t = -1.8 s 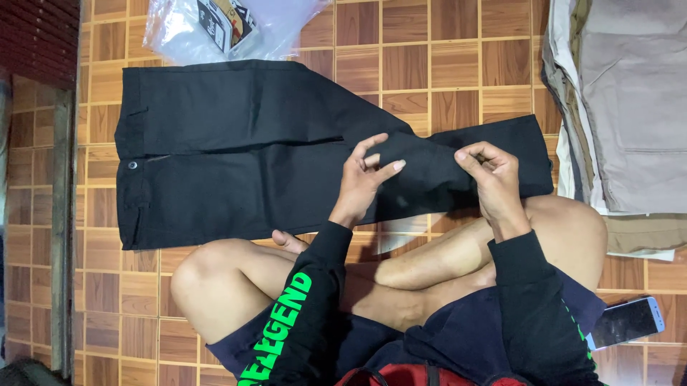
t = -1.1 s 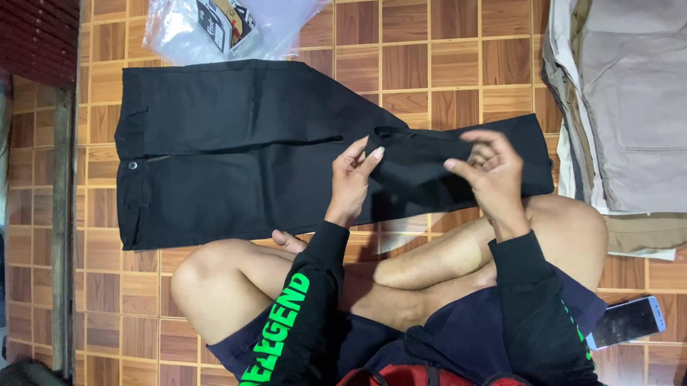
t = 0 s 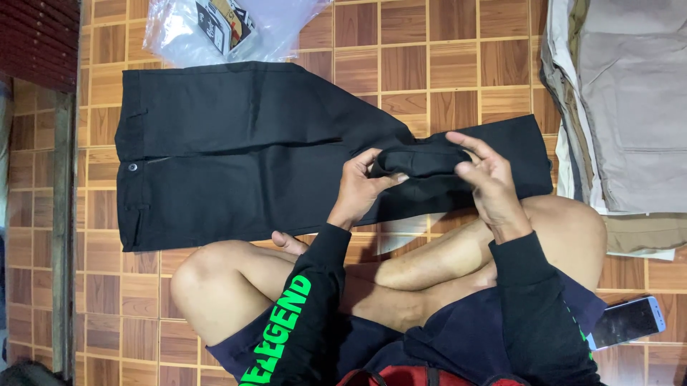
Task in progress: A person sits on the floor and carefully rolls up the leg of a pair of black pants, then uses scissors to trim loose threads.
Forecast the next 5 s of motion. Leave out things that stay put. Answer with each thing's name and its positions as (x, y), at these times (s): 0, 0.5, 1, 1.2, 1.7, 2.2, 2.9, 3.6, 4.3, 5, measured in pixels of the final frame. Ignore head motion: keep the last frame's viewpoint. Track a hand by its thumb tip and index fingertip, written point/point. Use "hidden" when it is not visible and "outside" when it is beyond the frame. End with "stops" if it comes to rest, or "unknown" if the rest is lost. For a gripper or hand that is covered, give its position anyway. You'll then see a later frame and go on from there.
left hand: (403, 176)/(397, 156) (419, 196)/(414, 153) (413, 177)/(413, 163) (414, 182)/(415, 165) (410, 177)/(406, 173) (381, 160)/(381, 151) (392, 184)/(380, 170) (375, 184)/(362, 168) (359, 195)/(364, 187) (363, 188)/(353, 183)
right hand: (464, 168)/(459, 137) (437, 170)/(445, 160) (421, 186)/(424, 174) (431, 180)/(430, 173) (427, 198)/(418, 199) (452, 164)/(444, 163) (438, 177)/(446, 155) (424, 183)/(430, 155) (457, 199)/(451, 175) (445, 208)/(446, 180)

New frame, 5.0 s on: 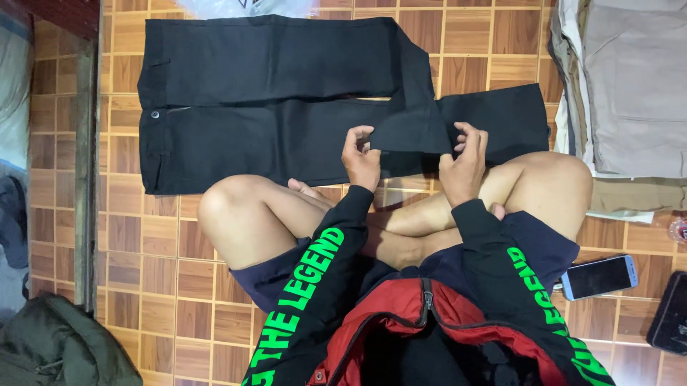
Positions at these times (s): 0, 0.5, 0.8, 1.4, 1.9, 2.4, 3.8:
black pants: (325, 108) (324, 108) (323, 107) (324, 106) (322, 106) (316, 108) (290, 79)
black-handled scissors: hidden hidden hidden hidden hidden (478, 144) (463, 112)
left hand: (378, 137)/(369, 131) (403, 143)/(405, 135) (406, 135)/(411, 145) (364, 108)/(358, 112) (351, 111)/(347, 114) (355, 111)/(352, 114) (354, 28)/(371, 24)
right hand: (453, 155)/(456, 127) (429, 147)/(428, 140) (453, 135)/(447, 141) (441, 129)/(431, 125) (495, 108)/(521, 78) (482, 131)/(479, 119) (467, 126)/(482, 106)

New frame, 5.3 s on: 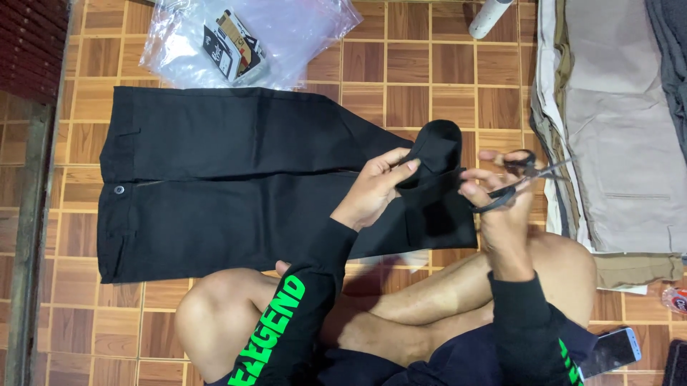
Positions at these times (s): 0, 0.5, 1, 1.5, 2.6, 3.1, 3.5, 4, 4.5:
black pants: (298, 183) (324, 172) stops
black-handled scissors: (523, 180) (506, 169) (499, 169) (495, 170) (482, 170) (476, 171) (478, 169) (481, 166) (487, 168)
left hand: (416, 164)/(427, 156) (404, 151)/(402, 148) (423, 166)/(414, 143) (401, 158)/(402, 149) (431, 175)/(426, 167) (437, 186)/(428, 162) (432, 190)/(419, 162) (428, 172)/(426, 165) (430, 201)/(436, 173)
right hand: (460, 181)/(505, 158) (457, 185)/(485, 161) (450, 187)/(476, 164) (450, 187)/(477, 162) (441, 187)/(479, 161) (444, 190)/(474, 167) (450, 184)/(476, 164) (445, 187)/(472, 164) (453, 177)/(479, 168)

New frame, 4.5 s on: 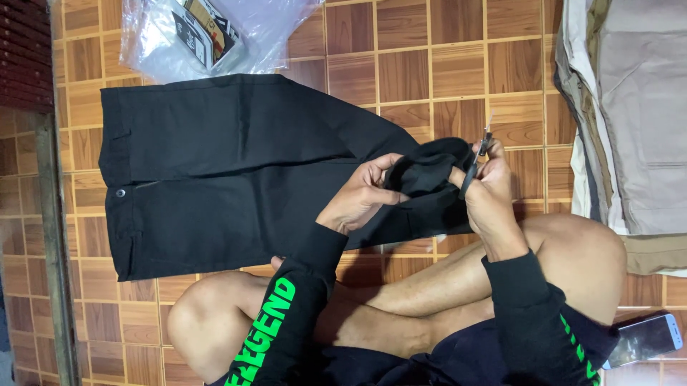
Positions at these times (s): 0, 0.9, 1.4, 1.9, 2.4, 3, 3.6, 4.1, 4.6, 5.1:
black-handled scissors: (479, 157) (516, 154) stops
left hand: (410, 200)/(417, 168) (393, 187)/(394, 143) (376, 163)/(366, 136) (393, 181)/(385, 174) (394, 176)/(388, 170) (398, 188)/(395, 166) (403, 183)/(409, 168) (409, 193)/(410, 180) (411, 164)/(422, 167) (403, 155)/(415, 157)
right hand: (444, 166)/(476, 152) (430, 168)/(442, 149) (409, 183)/(412, 136) (431, 172)/(428, 159) (433, 191)/(439, 174) (427, 179)/(430, 169) (417, 187)/(415, 175) (418, 191)/(412, 177) (435, 164)/(429, 155) (425, 165)/(422, 159)

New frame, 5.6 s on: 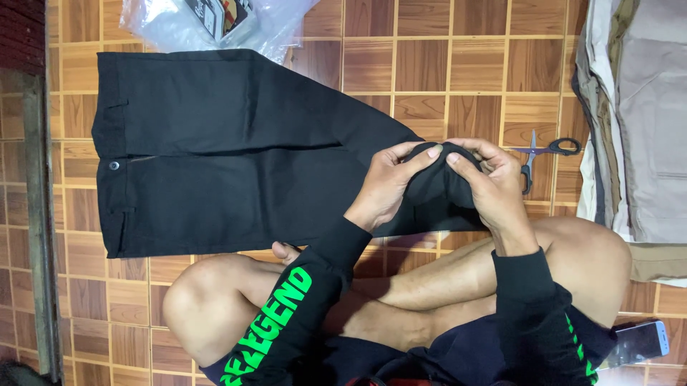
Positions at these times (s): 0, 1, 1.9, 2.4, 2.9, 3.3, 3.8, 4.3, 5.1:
black pants: (297, 158) (300, 157) (300, 157) (290, 158) (267, 165) (269, 166) (279, 167) (293, 161) (322, 155)
black-handled scissors: (538, 153) (538, 153) (538, 153) (531, 142) (518, 141) (525, 131) (515, 139) (515, 168) (511, 148)
left hand: (441, 151)/(439, 144) (445, 162)/(445, 153) (448, 160)/(448, 154) (419, 145)/(426, 148) (408, 143)/(416, 148) (404, 138)/(411, 143) (412, 138)/(419, 143) (437, 167)/(440, 174) (441, 165)/(438, 152)
right hand: (448, 153)/(451, 139) (455, 153)/(453, 153) (465, 144)/(457, 147) (514, 161)/(530, 152) (496, 182)/(557, 128) (523, 152)/(547, 127) (509, 162)/(527, 157) (453, 181)/(472, 152) (460, 167)/(483, 137)

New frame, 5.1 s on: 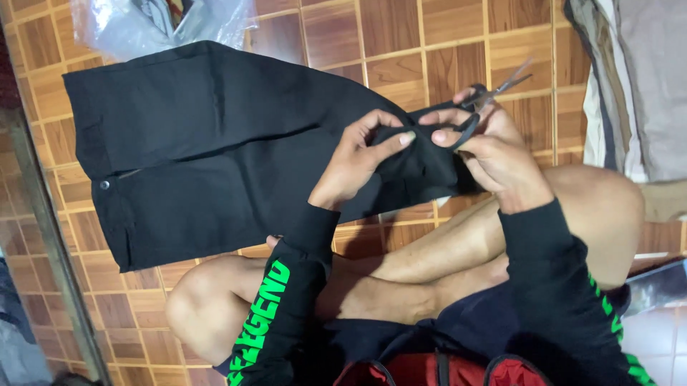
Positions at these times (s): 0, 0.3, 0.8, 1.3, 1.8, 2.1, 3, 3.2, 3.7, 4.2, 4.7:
black pants: (281, 147) (290, 148) (295, 149) (294, 148) (293, 149) (291, 148) (289, 147) (289, 147) (277, 152) (261, 155) (266, 143)
black-handled scissors: (483, 105) (484, 109) (481, 135) (464, 136) (459, 137) (487, 113) (462, 135) (463, 134) (532, 110) (528, 120) (528, 120)
left hand: (410, 137)/(406, 122) (413, 132)/(408, 117) (412, 129)/(416, 131) (412, 131)/(418, 129) (412, 133)/(417, 131) (409, 130)/(413, 130) (408, 130)/(416, 124) (409, 131)/(417, 125) (409, 144)/(412, 121) (398, 163)/(408, 124) (383, 147)/(375, 159)
right hand: (430, 136)/(454, 97) (429, 136)/(460, 97) (458, 165)/(500, 143) (453, 169)/(500, 149) (456, 162)/(499, 152) (464, 145)/(516, 134) (458, 162)/(506, 145) (466, 152)/(507, 144) (518, 140)/(533, 128) (418, 176)/(401, 121) (421, 152)/(415, 165)

